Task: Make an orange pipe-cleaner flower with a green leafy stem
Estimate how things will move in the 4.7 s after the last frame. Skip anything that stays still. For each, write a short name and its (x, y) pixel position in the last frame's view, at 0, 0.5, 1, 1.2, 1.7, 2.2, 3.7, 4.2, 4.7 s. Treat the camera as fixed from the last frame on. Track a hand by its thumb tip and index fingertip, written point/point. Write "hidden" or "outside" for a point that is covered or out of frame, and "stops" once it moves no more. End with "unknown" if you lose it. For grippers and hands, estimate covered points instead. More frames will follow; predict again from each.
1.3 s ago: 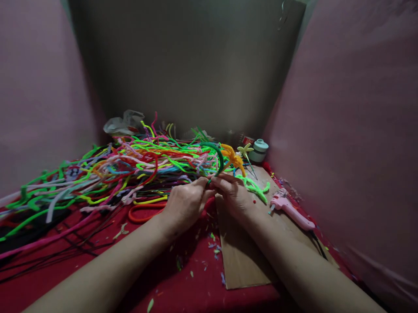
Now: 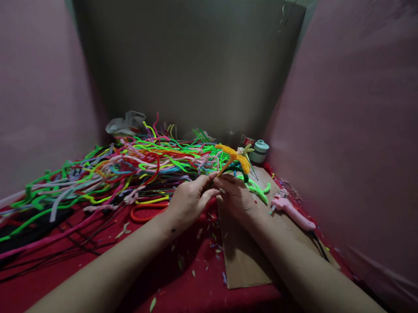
orange pipe-cleaner flower with green leaf: (231, 162) (227, 162) (229, 159) (226, 159) (223, 161) (220, 162) (229, 161) (229, 159) (232, 158)
left hand: (217, 190)/(216, 185) (212, 184)/(211, 196) (216, 183)/(213, 193) (216, 181)/(214, 195) (211, 177)/(208, 186) (210, 176)/(208, 181) unknown

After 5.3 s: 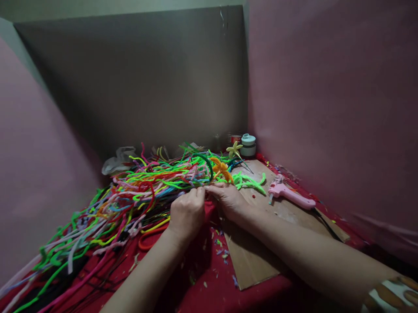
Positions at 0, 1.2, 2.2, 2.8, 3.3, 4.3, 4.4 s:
left hand: (200, 196)/(202, 198) (204, 196)/(204, 203) (202, 193)/(201, 204) (202, 204)/(205, 210) (205, 196)/(210, 206) (206, 197)/(207, 202) (207, 196)/(206, 204)
right hand: (204, 188)/(207, 192) (203, 195)/(197, 192) (201, 193)/(203, 195) (206, 199)/(201, 194) (206, 194)/(205, 189) (202, 194)/(205, 192) (204, 195)/(205, 194)

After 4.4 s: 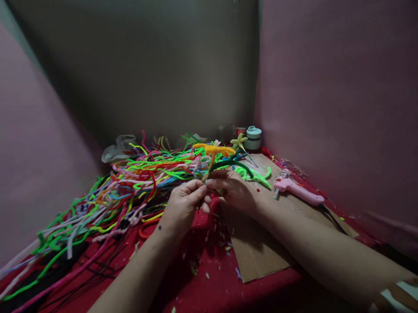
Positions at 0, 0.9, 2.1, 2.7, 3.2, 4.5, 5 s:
right hand: (208, 185)/(209, 185) (207, 185)/(201, 183) (207, 183)/(200, 182) (208, 182)/(208, 183) (204, 186)/(199, 184) (204, 183)/(201, 190) (209, 185)/(204, 184)

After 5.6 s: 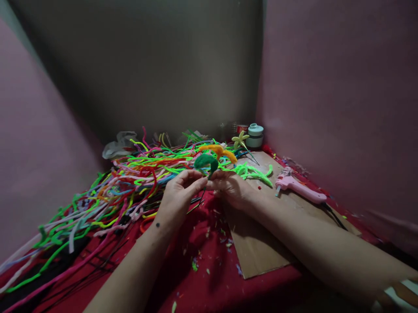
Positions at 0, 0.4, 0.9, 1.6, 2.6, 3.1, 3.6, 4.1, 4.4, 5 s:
orange pipe-cleaner flower with green leaf: (213, 160) (204, 167) (202, 166) (200, 168) (196, 166) (195, 167) (196, 165) (198, 165) (197, 166) (194, 169)
left hand: (209, 178)/(205, 179) (213, 185)/(206, 186) (208, 181)/(207, 187) (209, 183)/(204, 186) (207, 183)/(207, 184) (203, 177)/(206, 186) (204, 176)/(204, 184) (204, 176)/(204, 186) (208, 184)/(205, 186) (204, 184)/(208, 188)
right hand: (206, 186)/(209, 184) (203, 200)/(200, 196) (200, 197)/(197, 194) (197, 198)/(197, 194) (200, 194)/(204, 202) (203, 199)/(197, 204) (202, 194)/(203, 203) (202, 192)/(197, 201) (199, 197)/(199, 206) (201, 194)/(192, 207)

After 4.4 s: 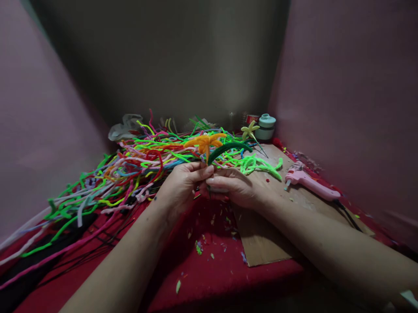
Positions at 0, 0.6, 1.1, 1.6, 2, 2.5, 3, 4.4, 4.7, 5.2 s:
orange pipe-cleaner flower with green leaf: (207, 150) (203, 154) (205, 154) (204, 151) (205, 151) (204, 151) (206, 165) (208, 168) stops
red and yellow scissors: (151, 203) (151, 203) (151, 203) (151, 203) (151, 203) (151, 203) (151, 203) (164, 204) (181, 244) (196, 249)
small roll of clear tape: (219, 190) (217, 191) (215, 193) (220, 198) (223, 200) (228, 200) (234, 192) stops
left hand: (218, 170)/(213, 173) (214, 170)/(216, 174) (213, 168)/(217, 174) (209, 171)/(209, 180) (208, 167)/(209, 176) (205, 164)/(209, 175) (218, 173)/(217, 185) (176, 213)/(173, 205) (201, 238)/(203, 244) (212, 253)/(216, 262)
right hand: (207, 183)/(206, 192) (209, 180)/(199, 193) (209, 185)/(199, 194) (214, 191)/(212, 182) (216, 195)/(208, 184) (216, 195)/(212, 206) (221, 190)/(220, 198) stops

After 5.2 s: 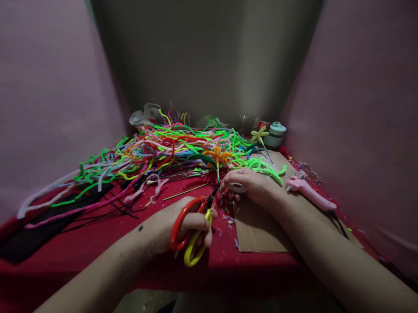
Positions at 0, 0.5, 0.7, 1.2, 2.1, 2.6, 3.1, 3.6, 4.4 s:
red and yellow scissors: (201, 217) (205, 213) (203, 212) (188, 209) (172, 190) stops
small roll of clear tape: (237, 187) (237, 187) (237, 187) (239, 183) (223, 186) (222, 185) (224, 188) (228, 191) (230, 181)
left hand: (211, 228)/(214, 235) (217, 222)/(212, 235) (217, 221)/(210, 227) (196, 212)/(193, 217) (227, 175)/(225, 176) (220, 174)/(219, 173) (221, 180)/(226, 181) (226, 186)/(225, 188) (223, 187)/(219, 184)
right hand: (224, 181)/(223, 188) (225, 182)/(225, 190) (226, 182)/(225, 189) (229, 176)/(227, 183) (225, 174)/(224, 187) (224, 175)/(219, 182) (222, 181)/(223, 189) (225, 189)/(228, 197) (217, 193)/(214, 173)

